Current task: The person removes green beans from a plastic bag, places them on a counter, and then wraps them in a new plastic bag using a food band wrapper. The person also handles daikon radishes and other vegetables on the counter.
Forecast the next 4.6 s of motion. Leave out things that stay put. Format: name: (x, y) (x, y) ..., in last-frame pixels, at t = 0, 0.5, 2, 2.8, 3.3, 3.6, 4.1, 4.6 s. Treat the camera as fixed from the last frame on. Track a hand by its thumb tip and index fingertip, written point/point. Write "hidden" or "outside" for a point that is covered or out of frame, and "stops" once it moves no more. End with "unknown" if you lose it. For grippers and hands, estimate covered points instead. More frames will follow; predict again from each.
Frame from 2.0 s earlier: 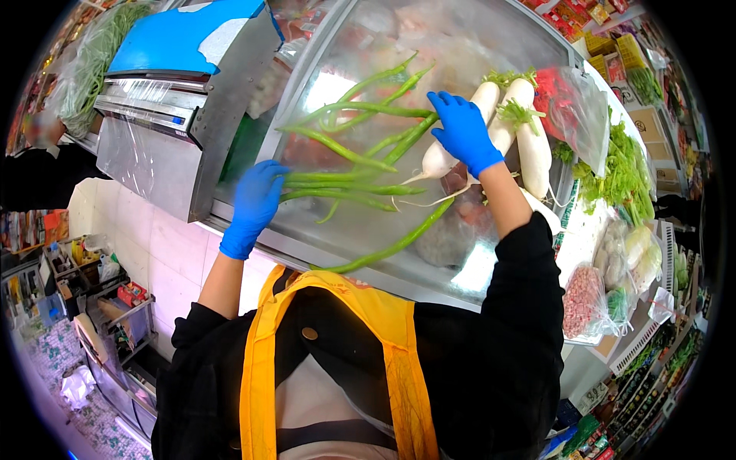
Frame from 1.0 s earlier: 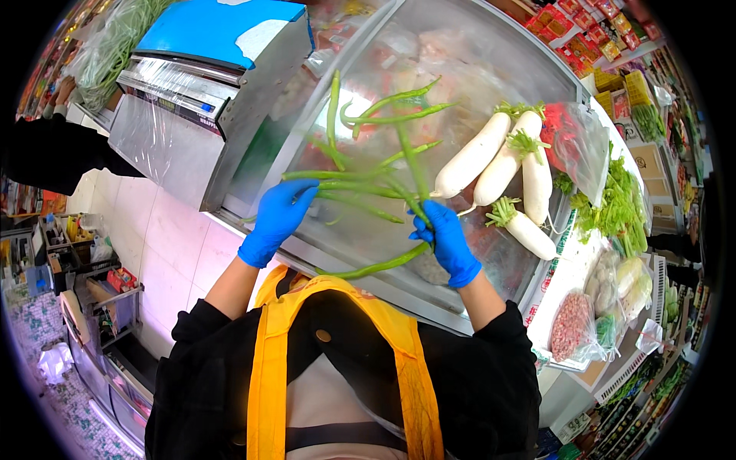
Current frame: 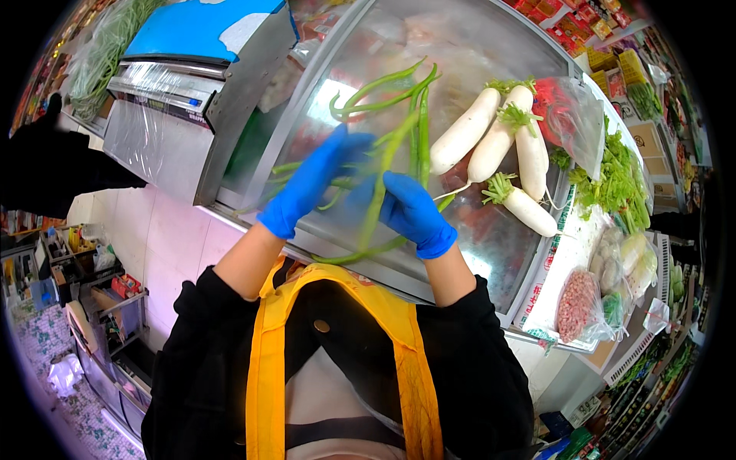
long light green pepper: (378, 184) (382, 165) (389, 260) (572, 425) hidden hidden hidden hidden
long straight green pepper: (338, 171) (338, 171) (338, 171) (338, 171) (338, 171) (338, 171) (338, 171) (313, 128)
long arched green pepper: (323, 194) (323, 194) (323, 194) (323, 194) (323, 194) (323, 194) (323, 194) (275, 169)
left hand: (353, 147)/(364, 140) (363, 153)/(369, 130) (388, 194)/(394, 190) (504, 301)/(508, 298) (478, 313)/(483, 308) (343, 308)/(343, 300) (227, 295)/(231, 289) (234, 225)/(236, 216)
right hand: (386, 174)/(360, 186) (379, 180)/(352, 186) (443, 281)/(428, 262) (568, 426)/(573, 422) (580, 326)/(578, 317) (380, 312)/(352, 314) (313, 218)/(318, 195) (337, 138)/(333, 126)

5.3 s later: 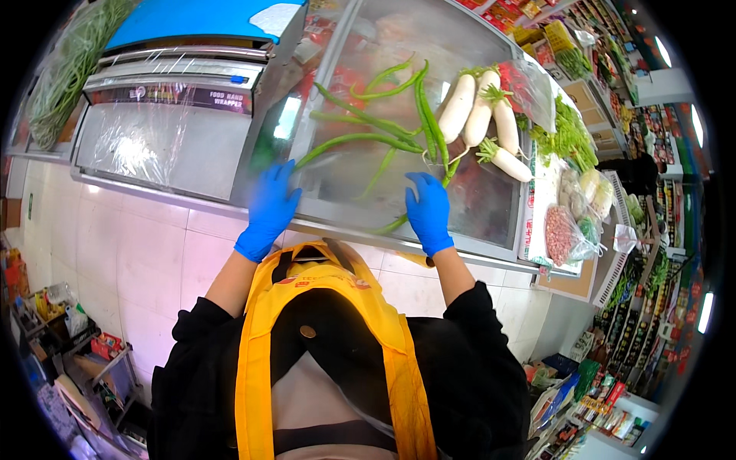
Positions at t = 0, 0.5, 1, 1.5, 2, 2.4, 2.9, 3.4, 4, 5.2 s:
long curved green pepper: (403, 219) (431, 198) (382, 165) (386, 180) (386, 179) (387, 183) (387, 183) (378, 184) (367, 186) (373, 193)
pair of long green peppers: (429, 117) (429, 117) (429, 117) (424, 103) (419, 134) (409, 156) (409, 156) (393, 192) (406, 166) hidden
thin hooked green pepper: (393, 91) (393, 91) (393, 91) (393, 91) (393, 91) (373, 94) (371, 109) (385, 115) stops
slender curved green pepper: (386, 72) (386, 72) (386, 72) (386, 72) (386, 72) (371, 82) (376, 97) (390, 111) stops
long straight green pepper: (366, 115) (366, 115) (366, 115) (366, 115) (366, 115) hidden hidden hidden hidden (367, 141)
left hand: (296, 186)/(295, 163) (325, 183)/(327, 163) (352, 180)/(363, 150) (313, 182)/(308, 173) (308, 188)/(303, 175) (307, 196)/(307, 181) (307, 195)/(307, 183) (312, 194)/(310, 185) stops
right hand: (409, 193)/(406, 179) (409, 215)/(408, 203) (401, 181)/(399, 173) (424, 140)/(433, 131) (420, 144)/(420, 135) (391, 77)/(378, 66) (403, 93)/(401, 77) (389, 200)/(397, 176) (400, 202)/(404, 181) (422, 177)/(425, 162)

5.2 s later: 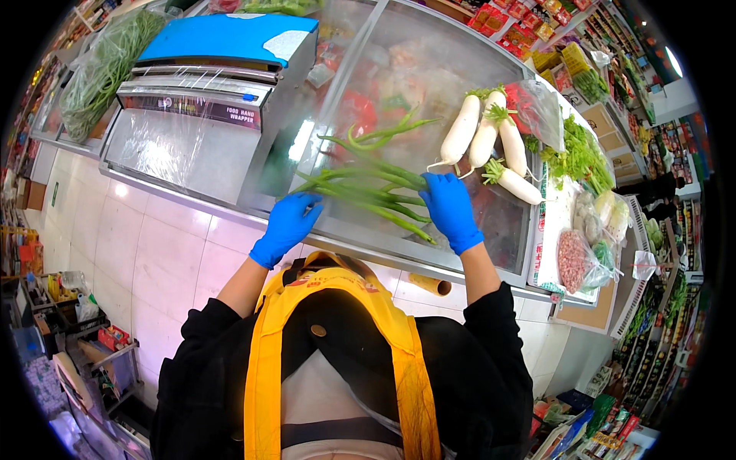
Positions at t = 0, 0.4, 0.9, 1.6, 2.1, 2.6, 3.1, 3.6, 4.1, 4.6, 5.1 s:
long curved green pepper: (374, 209) (370, 200) (365, 196) (369, 191) (372, 188) (362, 189) (366, 172) (366, 171) (361, 171) (374, 182) (377, 163)
long straight green pepper: (374, 161) (365, 144) stops
long arched green pepper: (343, 172) (343, 172) (343, 172) (343, 172) (343, 172) (343, 172) (343, 172) (343, 172) (343, 172) (358, 172) (372, 171)
left hand: (319, 208)/(319, 198) (325, 209)/(326, 197) (326, 209)/(328, 197) (355, 213)/(356, 193) (349, 197)/(349, 180) (329, 208)/(331, 191) (327, 197)/(329, 177) (330, 201)/(331, 177) (320, 196)/(317, 171) (329, 193)/(319, 161) (329, 176)/(327, 154)
right hand: (423, 195)/(426, 180) (396, 214)/(396, 202) (399, 198)/(403, 185) (399, 193)/(399, 182) (397, 201)/(394, 184) (380, 182)/(381, 171) (387, 221)/(388, 199) (403, 213)/(406, 193) (396, 206)/(396, 190) (397, 211)/(397, 194) (401, 200)/(403, 186)

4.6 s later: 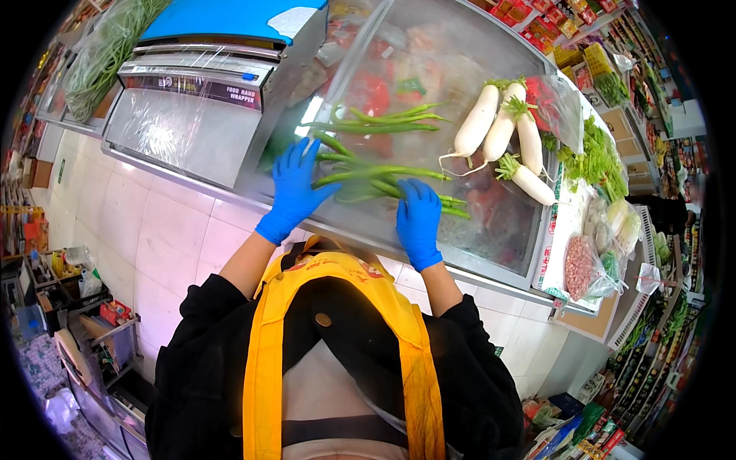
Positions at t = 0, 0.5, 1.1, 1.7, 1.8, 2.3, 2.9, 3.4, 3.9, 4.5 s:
long curved green pepper: (379, 170) (384, 150) (373, 151) (377, 146) (377, 146) (378, 152) (377, 153) (367, 155) (377, 160) (384, 158)
long arched green pepper: (348, 162) (371, 166) (362, 168) (357, 179) (358, 181) (351, 167) (361, 160) (358, 165) (373, 171) (376, 166)
left hand: (332, 179)/(322, 145) (332, 161)/(331, 138) (320, 173)/(322, 155) (317, 192)/(316, 163) (320, 193)/(318, 165) (320, 178)/(318, 153) (317, 172)/(319, 155) (323, 184)/(326, 168) (337, 198)/(337, 170) (338, 194)/(339, 173)
right hand: (402, 202)/(403, 184) (407, 190)/(410, 175) (401, 164)/(407, 144) (394, 212)/(394, 202) (390, 216)/(390, 205) (386, 204)/(389, 194) (394, 174)/(397, 162) (386, 172)/(389, 158) (384, 207)/(385, 185) (382, 197)/(378, 181)

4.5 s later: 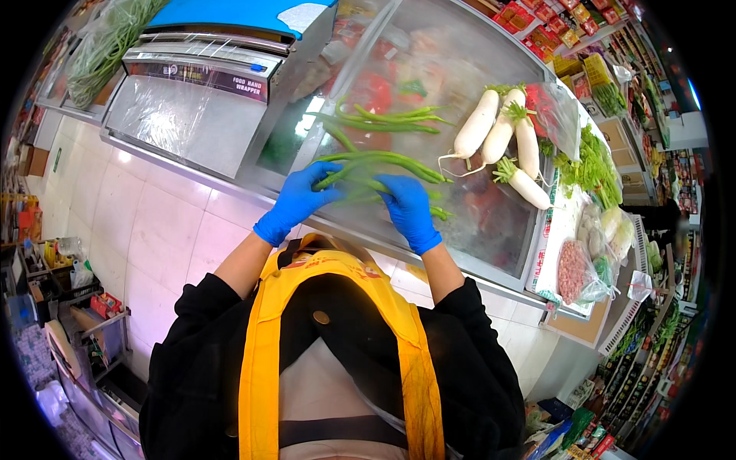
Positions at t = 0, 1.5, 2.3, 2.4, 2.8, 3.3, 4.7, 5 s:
long straight green pepper: (377, 127) (341, 155) (355, 152) (357, 156) (328, 146) hidden hidden hidden
left hand: (339, 189)/(340, 169) (344, 177)/(345, 167) (342, 188)/(340, 157) (342, 188)/(344, 152) (337, 183)/(337, 166) (342, 180)/(343, 151) (382, 188)/(393, 165) (425, 166)/(441, 146)
right hand: (382, 194)/(379, 178) (374, 178)/(373, 167) (385, 177)/(391, 153) (391, 182)/(398, 159) (399, 176)/(400, 165) (399, 159)/(415, 150) (431, 207)/(436, 170) (466, 171)/(459, 160)

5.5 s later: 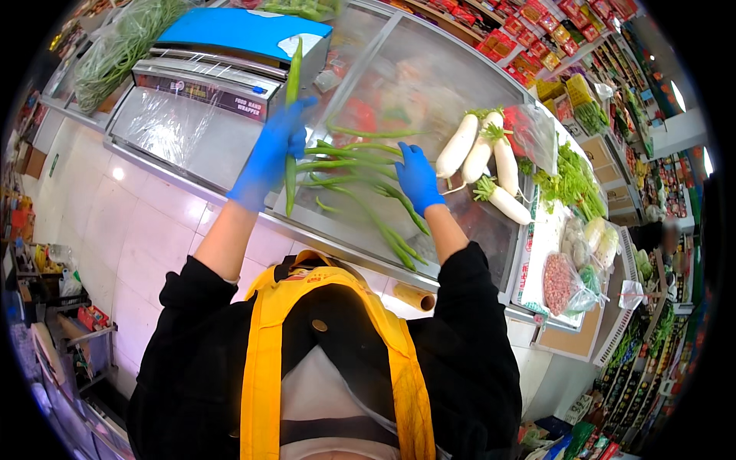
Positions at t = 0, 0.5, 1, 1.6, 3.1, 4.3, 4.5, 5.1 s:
thin hooked green pepper: (370, 133) (370, 133) (370, 133) (367, 133) (328, 135) (303, 145) (302, 149) (305, 154)
slender curved green pepper: (374, 146) (354, 146) (324, 147) (287, 180) (304, 156) (298, 153) (299, 155) (293, 166)
long straight green pepper: (292, 127) (293, 156) (318, 148) (293, 167) (306, 149) (300, 141) (298, 141) (303, 146)
left hand: (297, 109)/(312, 105) (292, 141)/(310, 129) (318, 152)/(337, 147) (275, 143)/(300, 137) (306, 129)/(315, 117) (308, 133)/(308, 123) (298, 131)/(308, 116) (292, 137)/(304, 125)
right hand: (399, 161)/(402, 148) (404, 142)/(395, 134) (320, 172)/(328, 177) (380, 133)/(387, 129) (342, 155)/(339, 158) (311, 192)/(316, 161) (319, 195)/(322, 171) (331, 185)/(325, 182)

